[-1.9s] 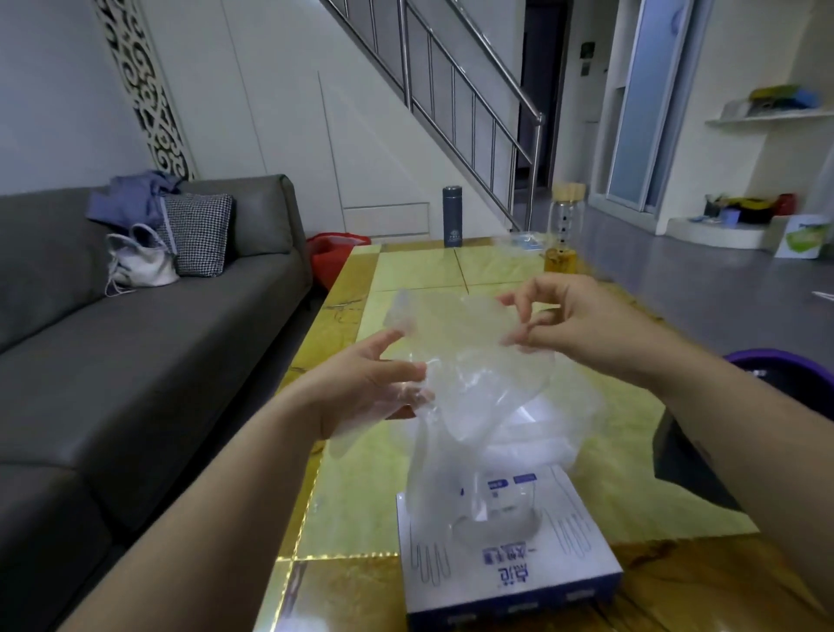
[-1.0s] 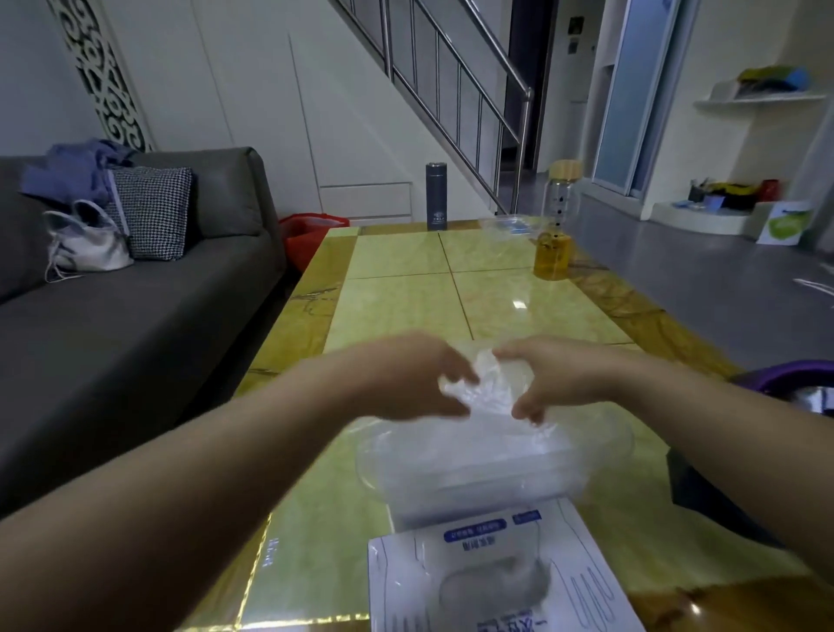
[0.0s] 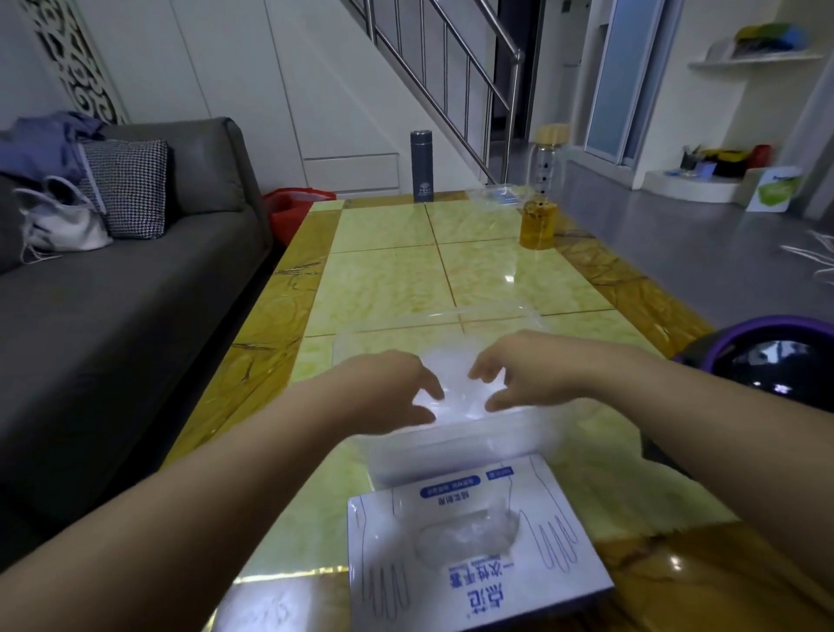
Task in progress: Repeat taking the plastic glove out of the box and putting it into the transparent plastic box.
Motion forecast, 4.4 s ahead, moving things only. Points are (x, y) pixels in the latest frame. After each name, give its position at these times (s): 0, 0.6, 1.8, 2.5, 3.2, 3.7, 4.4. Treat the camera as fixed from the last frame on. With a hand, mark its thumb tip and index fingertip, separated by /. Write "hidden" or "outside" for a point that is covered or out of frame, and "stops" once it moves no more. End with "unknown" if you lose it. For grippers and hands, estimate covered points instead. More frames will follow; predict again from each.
clear plastic glove: hidden hidden (509, 374) (452, 341) (459, 384) (475, 366) (464, 386)
left hand: (432, 410)/(444, 388) (506, 532)/(505, 483) (514, 352)/(550, 327) (424, 345)/(414, 330) (457, 373)/(471, 333) (436, 375)/(449, 317) (438, 307)/(482, 296)
right hand: (478, 401)/(464, 369) (558, 462)/(536, 432) (534, 381)/(507, 334) (525, 277)/(508, 288) (506, 318)/(508, 296) (539, 305)/(532, 275) (537, 348)/(512, 285)

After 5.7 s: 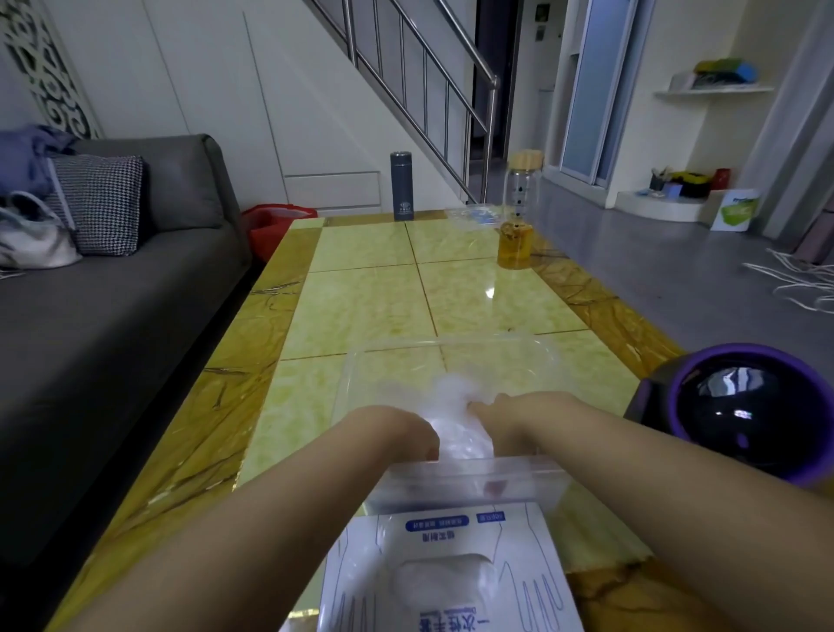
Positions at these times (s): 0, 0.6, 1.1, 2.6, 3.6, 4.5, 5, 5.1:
clear plastic glove: hidden hidden (412, 584) (425, 510) (395, 367) (472, 417) (456, 428) (454, 430)
left hand: (421, 450)/(430, 452) (399, 514)/(418, 494) outside/(428, 521) (417, 577)/(433, 491) (289, 343)/(323, 336) (425, 450)/(440, 424) (422, 449)/(434, 434) (422, 453)/(422, 427)
right hand: (489, 492)/(469, 400) (468, 566)/(438, 559) (430, 581)/(422, 585) (486, 423)/(482, 430) (467, 384)/(468, 289) (527, 447)/(526, 433) (489, 489)/(470, 402) (490, 492)/(469, 397)

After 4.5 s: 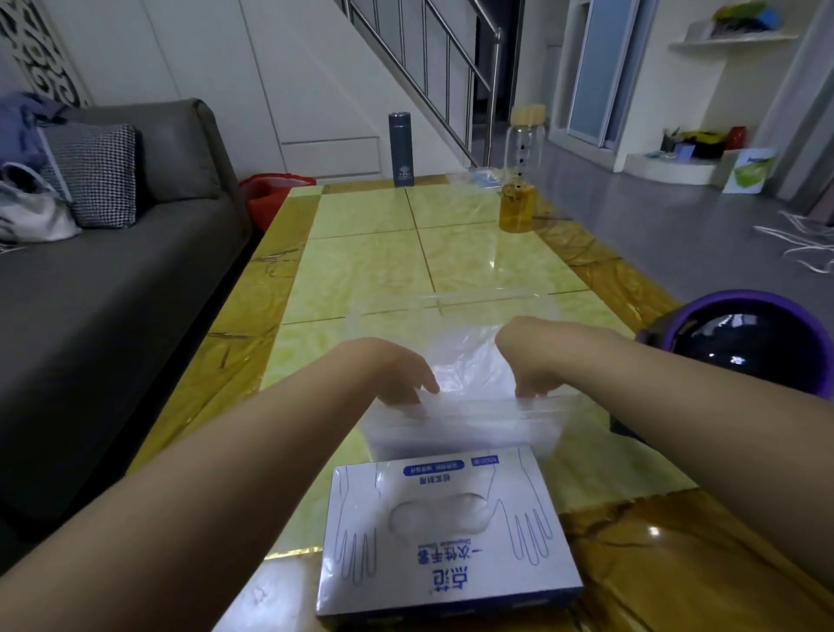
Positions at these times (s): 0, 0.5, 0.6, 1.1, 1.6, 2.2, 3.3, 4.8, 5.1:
clear plastic glove: (469, 371) (454, 384) (452, 386) (437, 379) hidden hidden hidden hidden hidden
clear plastic glove: hidden hidden hidden hidden hidden (425, 516) (418, 329) (461, 370) (455, 387)
left hand: (423, 403)/(438, 380) (421, 404)/(433, 391) (421, 408)/(422, 384) (405, 408)/(384, 351) (420, 441)/(434, 400) (414, 619)/(428, 474) (379, 268)/(402, 230) (431, 399)/(444, 381) (416, 405)/(429, 366)
right hand: (522, 399)/(522, 386) (485, 438)/(468, 359) (486, 442)/(467, 354) (484, 438)/(463, 366) (459, 504)/(430, 492) (428, 499)/(428, 493) (512, 276)/(526, 265) (486, 355)/(470, 327) (498, 435)/(453, 353)

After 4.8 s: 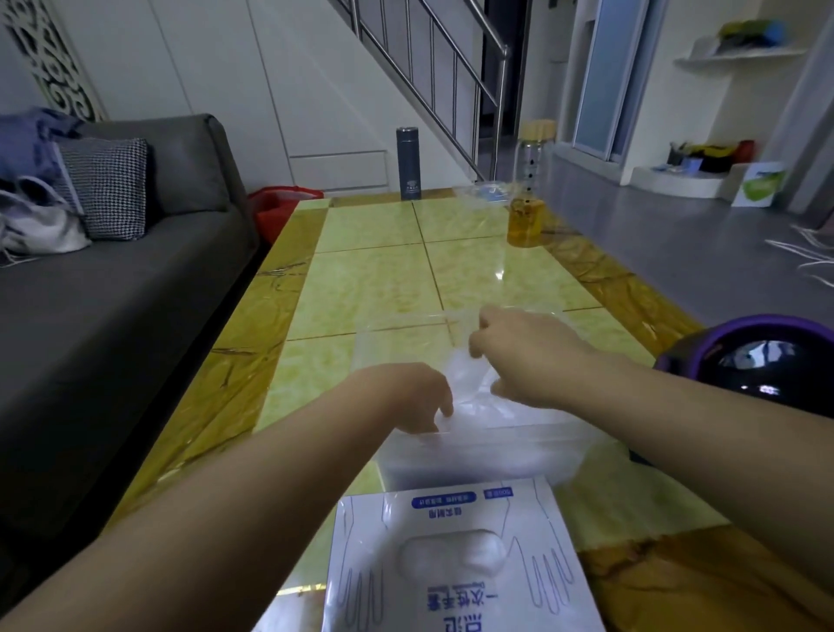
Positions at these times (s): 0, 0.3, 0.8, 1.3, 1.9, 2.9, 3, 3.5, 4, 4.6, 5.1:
clear plastic glove: (472, 394) (465, 410) (466, 397) hidden hidden hidden hidden hidden hidden hidden hidden
clear plastic glove: hidden hidden hidden hidden (428, 572) (446, 544) (439, 518) (431, 486) (387, 381) (411, 354) (402, 364)
left hand: (440, 424)/(453, 404) (425, 428)/(438, 387) (438, 403)/(436, 375) (440, 537)/(447, 499) (418, 607)/(435, 497) (422, 606)/(423, 495) (431, 598)/(423, 508) (366, 379)/(426, 356) (383, 322)/(400, 283) (348, 329)/(368, 263) (338, 315)/(358, 273)
right hand: (498, 378)/(481, 348) (510, 463)/(462, 373) (496, 411)/(471, 372) (468, 556)/(440, 545) (453, 528)/(443, 524) (450, 415)/(437, 421) (454, 387)/(449, 389) (470, 392)/(463, 399) (503, 322)/(498, 350) (509, 274)/(528, 257) (491, 325)/(471, 253)

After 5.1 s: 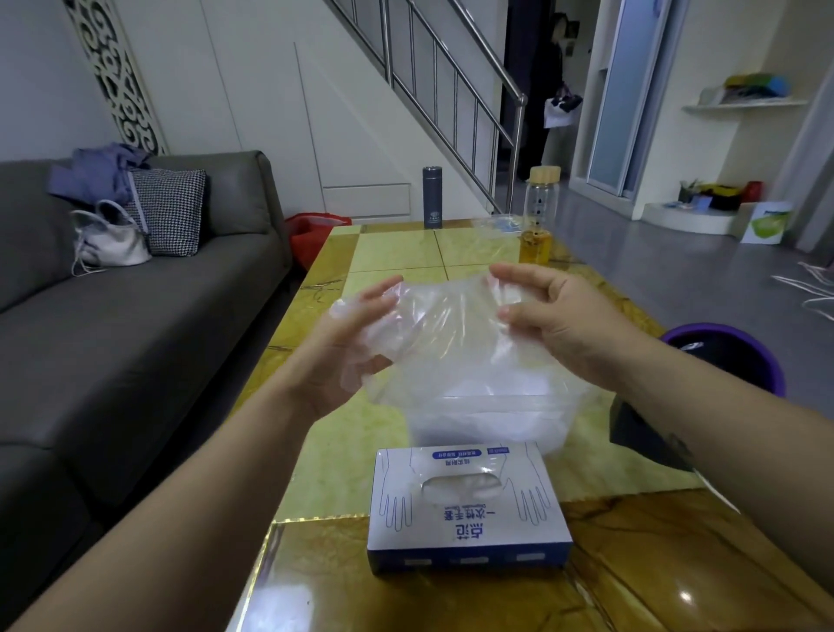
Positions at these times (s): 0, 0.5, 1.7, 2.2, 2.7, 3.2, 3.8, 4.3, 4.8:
clear plastic glove: (440, 332) (466, 342) (474, 390) (462, 390) hidden hidden hidden hidden hidden
clear plastic glove: hidden hidden hidden hidden hidden (432, 496) (451, 472) (480, 401) (423, 370)
left hand: (403, 301)/(410, 279) (446, 328)/(459, 311) (443, 395)/(437, 395) (437, 386)/(403, 351) (400, 357)/(395, 329) (420, 517)/(425, 473) (423, 520)/(428, 460) (438, 468)/(441, 432) (411, 336)/(409, 289)
right hand: (496, 315)/(484, 269) (506, 357)/(502, 296) (511, 423)/(487, 376) (519, 432)/(497, 386) (475, 393)/(467, 384) (460, 497)/(451, 505) (462, 427)/(447, 435) (494, 324)/(488, 324) (488, 336)/(499, 316)

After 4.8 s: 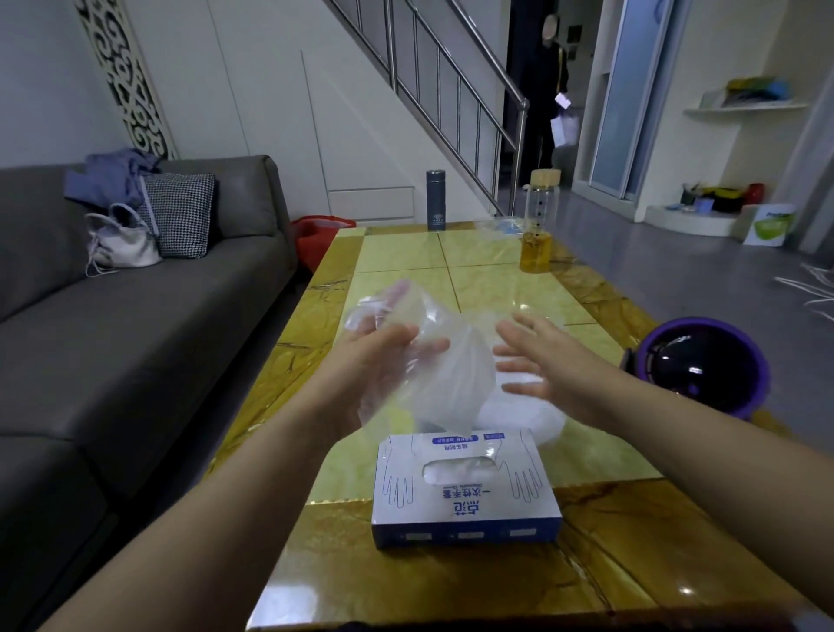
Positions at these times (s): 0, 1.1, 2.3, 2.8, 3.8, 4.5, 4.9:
clear plastic glove: (427, 358) (501, 349) (477, 384) (479, 387) hidden hidden hidden
left hand: (416, 326)/(414, 284) (488, 353)/(503, 323) (454, 399)/(456, 385) (444, 397)/(435, 393) (435, 361)/(443, 354) (439, 508)/(436, 443) (439, 510)/(435, 438)
right hand: (488, 327)/(499, 310) (527, 348)/(507, 316) (492, 423)/(481, 368) (501, 427)/(486, 364) (471, 364)/(459, 351) (469, 466)/(467, 473) (454, 443)/(436, 435)

